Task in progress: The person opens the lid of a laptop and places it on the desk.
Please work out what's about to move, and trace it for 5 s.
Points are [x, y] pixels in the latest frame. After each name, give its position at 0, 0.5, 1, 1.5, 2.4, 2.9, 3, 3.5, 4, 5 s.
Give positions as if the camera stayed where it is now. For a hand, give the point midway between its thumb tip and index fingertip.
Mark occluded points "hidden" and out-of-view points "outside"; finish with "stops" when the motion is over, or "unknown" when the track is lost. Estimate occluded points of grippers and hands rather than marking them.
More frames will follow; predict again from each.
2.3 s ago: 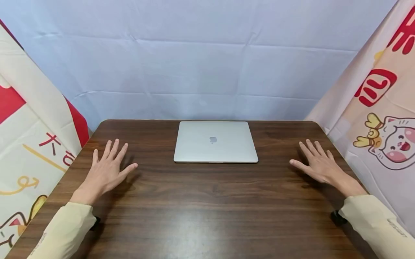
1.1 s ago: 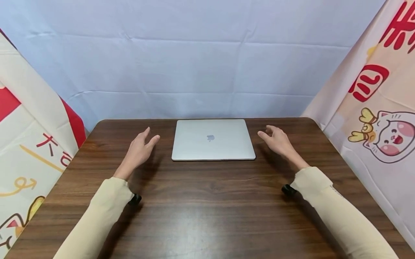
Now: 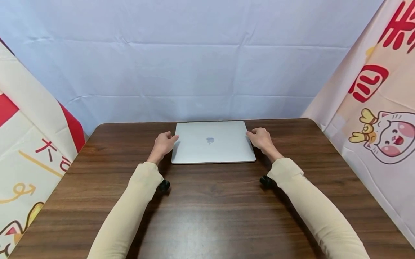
silver laptop: [212, 142] [212, 142] [212, 142] [212, 142] [213, 142] [213, 143] [213, 143] [212, 146] [211, 152] [214, 172]
left hand: [179, 133] [180, 135] [181, 137] [180, 137] [180, 135] [177, 135] [177, 136] [175, 139] [172, 144] [171, 163]
right hand: [254, 131] [252, 137] [251, 138] [251, 137] [252, 135] [256, 132] [257, 132] [257, 136] [258, 141] [262, 158]

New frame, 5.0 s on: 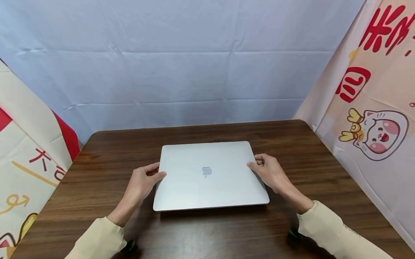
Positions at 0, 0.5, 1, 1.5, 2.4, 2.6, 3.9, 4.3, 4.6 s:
silver laptop: [209, 176] [209, 182] [210, 188] [210, 191] stops
left hand: [167, 168] [168, 175] [169, 181] [170, 183] [169, 186] stops
right hand: [256, 160] [257, 167] [257, 173] [257, 176] [255, 178] stops

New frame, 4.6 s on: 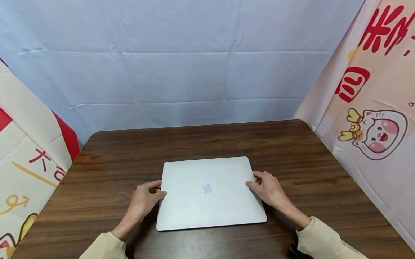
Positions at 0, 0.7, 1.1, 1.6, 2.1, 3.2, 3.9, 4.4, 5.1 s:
right hand: [254, 181] [255, 179] [254, 180] [253, 181] [250, 187] [240, 199] [228, 210] [222, 216] [220, 218]

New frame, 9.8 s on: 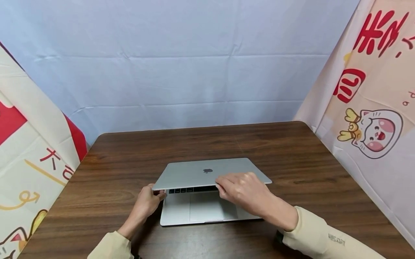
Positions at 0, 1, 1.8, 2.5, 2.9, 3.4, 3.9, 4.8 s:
silver laptop: [211, 189] [211, 183] [210, 175] [210, 173] [211, 173] [210, 172] stops
right hand: [223, 183] [220, 149] [217, 129] [216, 125] [216, 124] [216, 122] [216, 120] [215, 116]

